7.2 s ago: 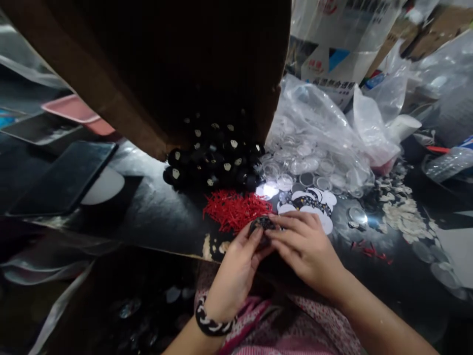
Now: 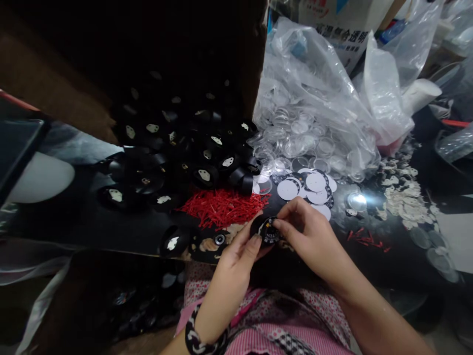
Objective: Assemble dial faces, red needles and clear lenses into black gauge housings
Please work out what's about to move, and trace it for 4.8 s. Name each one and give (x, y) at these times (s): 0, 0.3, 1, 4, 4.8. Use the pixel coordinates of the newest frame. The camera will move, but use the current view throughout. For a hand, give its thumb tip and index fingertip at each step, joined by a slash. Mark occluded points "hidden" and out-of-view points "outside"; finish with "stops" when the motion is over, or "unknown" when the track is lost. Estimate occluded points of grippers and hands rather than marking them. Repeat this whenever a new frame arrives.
black gauge housing: (265, 231) (269, 233) (171, 227) hidden hidden
printed dial face: (268, 231) (272, 233) (160, 230) hidden hidden
left hand: (257, 234)/(262, 216) (265, 238)/(267, 219) (157, 234)/(155, 218) (207, 239)/(208, 221) (206, 229)/(209, 218)
right hand: (274, 223)/(278, 223) (275, 224)/(280, 222) (254, 231)/(244, 217) (297, 234)/(287, 223) (284, 199)/(280, 194)

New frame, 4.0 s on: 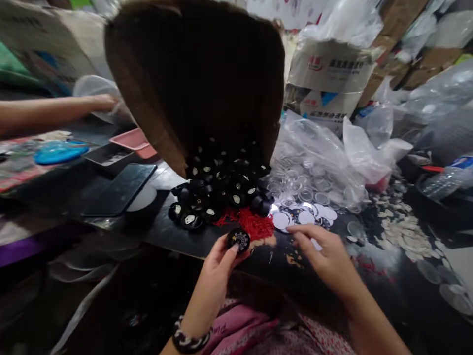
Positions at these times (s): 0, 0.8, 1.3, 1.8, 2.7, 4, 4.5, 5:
black gauge housing: (238, 241) (236, 236) (246, 237) (245, 234) (251, 238) hidden hidden (274, 250)
printed dial face: (239, 241) (237, 236) (247, 237) (246, 233) (252, 238) hidden hidden hidden
left hand: (237, 239)/(235, 231) (236, 234)/(236, 229) (245, 235)/(248, 230) (243, 233)/(245, 228) (250, 237)/(256, 231) unknown
right hand: (297, 236)/(291, 230) (290, 219)/(288, 215) (275, 232)/(277, 233) (272, 237)/(274, 240) (274, 238)/(276, 243) unknown

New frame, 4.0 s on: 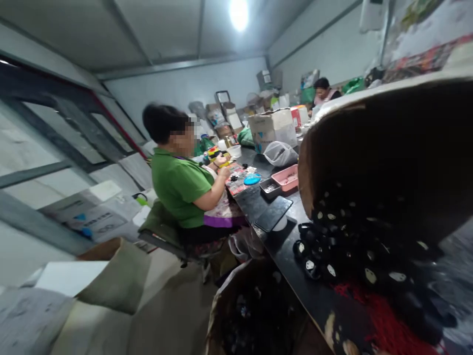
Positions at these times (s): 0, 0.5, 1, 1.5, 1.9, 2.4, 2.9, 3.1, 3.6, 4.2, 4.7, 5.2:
black gauge housing: (311, 268) (311, 268) (311, 268) (311, 268) (311, 268) (311, 268) (311, 268) (311, 268) (310, 268) outside outside outside

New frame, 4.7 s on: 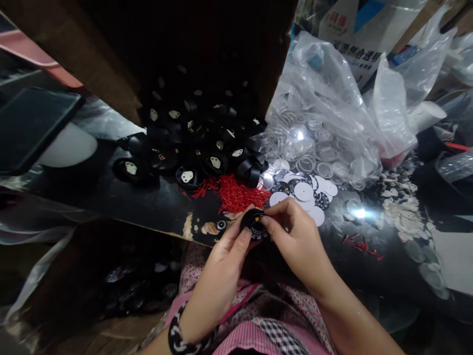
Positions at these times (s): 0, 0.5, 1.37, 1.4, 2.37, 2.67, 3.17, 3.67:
black gauge housing: (255, 225) (258, 234) (252, 253) (249, 252) (236, 228) (257, 220) (257, 230) (260, 227)
printed dial face: (258, 228) (260, 236) (253, 256) (251, 255) (237, 225) (259, 220) hidden hidden
left hand: (251, 227)/(253, 212) (253, 233)/(259, 217) (252, 256)/(255, 236) (248, 255)/(250, 236) (233, 228)/(234, 208) (259, 226)/(255, 211) (260, 237)/(260, 224) (258, 238)/(257, 216)
right hand: (266, 218)/(266, 216) (267, 226)/(270, 228) (268, 247)/(255, 235) (265, 245)/(252, 235) unknown

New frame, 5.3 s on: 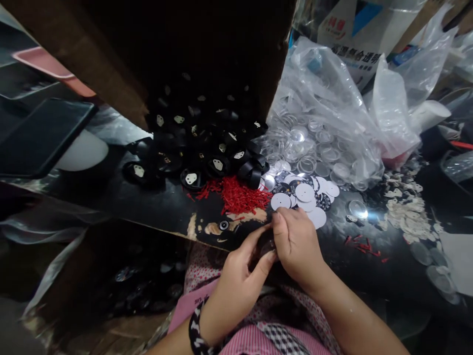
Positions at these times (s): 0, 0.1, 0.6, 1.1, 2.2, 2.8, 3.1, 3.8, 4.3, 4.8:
black gauge housing: (266, 245) (262, 248) (154, 270) hidden hidden hidden hidden hidden hidden hidden
black gauge housing: (192, 178) (192, 178) (192, 178) (187, 178) (248, 224) (260, 235) (243, 247) (236, 236) (230, 228) (231, 223)
printed dial face: hidden hidden hidden hidden (269, 231) (262, 236) (247, 248) (237, 236) (231, 228) (234, 225)
left hand: (272, 250)/(273, 224) (268, 253)/(269, 227) (169, 270)/(169, 250) (196, 184)/(186, 170) (234, 213)/(251, 207) (262, 237)/(264, 218) (246, 251)/(247, 230) unknown

